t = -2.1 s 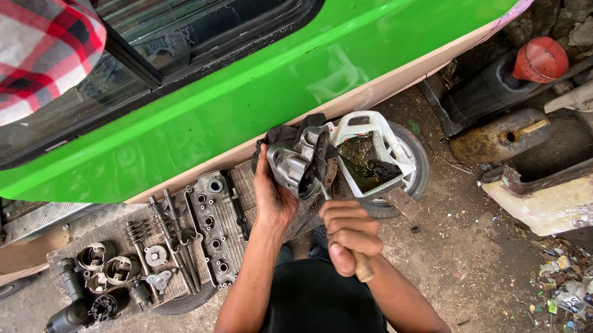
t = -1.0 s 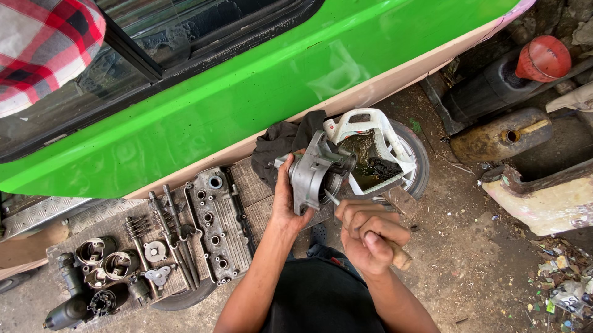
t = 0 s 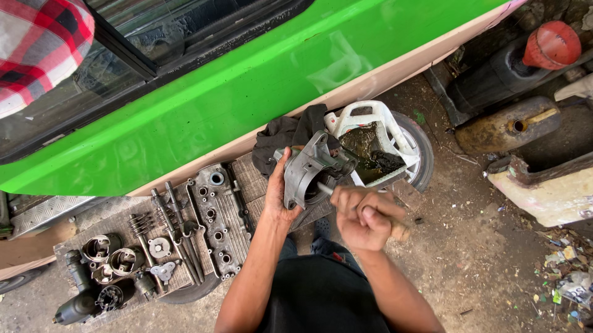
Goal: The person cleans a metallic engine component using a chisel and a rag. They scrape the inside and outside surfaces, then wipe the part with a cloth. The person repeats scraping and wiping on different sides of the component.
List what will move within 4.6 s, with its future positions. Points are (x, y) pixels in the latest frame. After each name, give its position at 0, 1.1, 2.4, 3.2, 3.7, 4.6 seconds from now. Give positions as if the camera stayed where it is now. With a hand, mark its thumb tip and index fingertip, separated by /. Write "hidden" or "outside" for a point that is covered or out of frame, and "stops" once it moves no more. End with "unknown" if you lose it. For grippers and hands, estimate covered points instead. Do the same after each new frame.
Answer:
silver metal engine housing: (311, 170) (307, 171) (303, 163) (309, 168) (313, 172) (288, 174)
wooden-handled chisel: (362, 211) (364, 196) (373, 196) (358, 203) (385, 183) (387, 173)
left hand: (285, 150)/(308, 152) (287, 143)/(303, 147) (274, 144)/(292, 145) (286, 151)/(305, 153) (291, 155)/(312, 155) (255, 160)/(275, 154)
right hand: (370, 213)/(364, 222) (379, 184)/(375, 196) (395, 193)/(386, 204) (369, 203)/(363, 213) (414, 176)/(403, 188) (425, 166)/(409, 183)

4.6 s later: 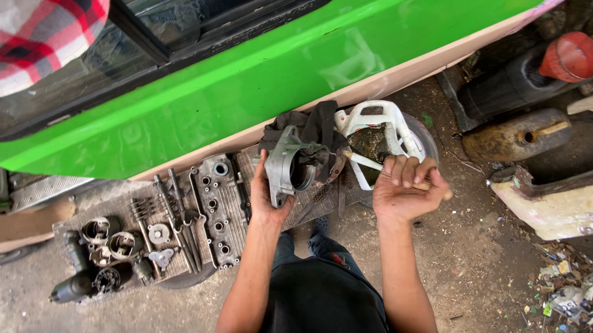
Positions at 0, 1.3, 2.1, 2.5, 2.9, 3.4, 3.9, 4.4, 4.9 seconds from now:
silver metal engine housing: (294, 166) (240, 202) (268, 191) (288, 180) (284, 152) (275, 131) (291, 109) (288, 107) (288, 126)
wooden-handled chisel: (397, 173) (266, 185) hidden hidden hidden hidden hidden hidden (258, 161)
dark gray rag: (304, 132) (304, 132) (304, 132) (318, 141) (339, 139) (304, 139) (313, 131) (322, 124) (336, 126)
left hand: (261, 150)/(282, 145) (218, 202)/(228, 195) (243, 194)/(259, 187) (263, 180)/(270, 174) (268, 153)/(251, 136) (272, 128)/(244, 105) (277, 100)/(260, 86) (255, 98)/(263, 91) (252, 119)/(269, 111)
right hand: (437, 169)/(419, 185) (272, 206)/(266, 186) (332, 162)/(348, 150) (347, 153)/(346, 147) (360, 161)/(362, 155) (298, 164)/(297, 148) (333, 132)/(311, 118) (337, 137)/(327, 122) (359, 119)/(348, 101)

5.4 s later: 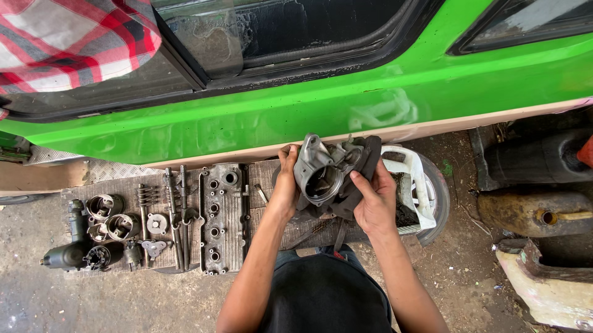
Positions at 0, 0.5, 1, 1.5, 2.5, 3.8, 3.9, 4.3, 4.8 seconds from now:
silver metal engine housing: (323, 169) (322, 165) (307, 146) (307, 143) (305, 141) (319, 144) (320, 141) (323, 151) (326, 150)
dark gray rag: (350, 185) (347, 186) (348, 178) (324, 188) (307, 194) (310, 200) (312, 197) (311, 208) (311, 208)
left hand: (292, 143)/(280, 142) (327, 187)/(293, 135) (316, 163)/(290, 135) (327, 162)/(292, 130) (311, 155)/(293, 127) (329, 159)/(313, 126) (330, 160)/(314, 126) (324, 168)/(316, 133) (326, 168)/(318, 134)
right hand: (353, 174)/(361, 150) (351, 169)/(358, 143) (377, 172)/(379, 152) (333, 176)/(331, 157) (335, 180)/(317, 157) (333, 195)/(322, 167) (341, 192)/(327, 165) (318, 192)/(308, 177) (320, 193)/(313, 178)

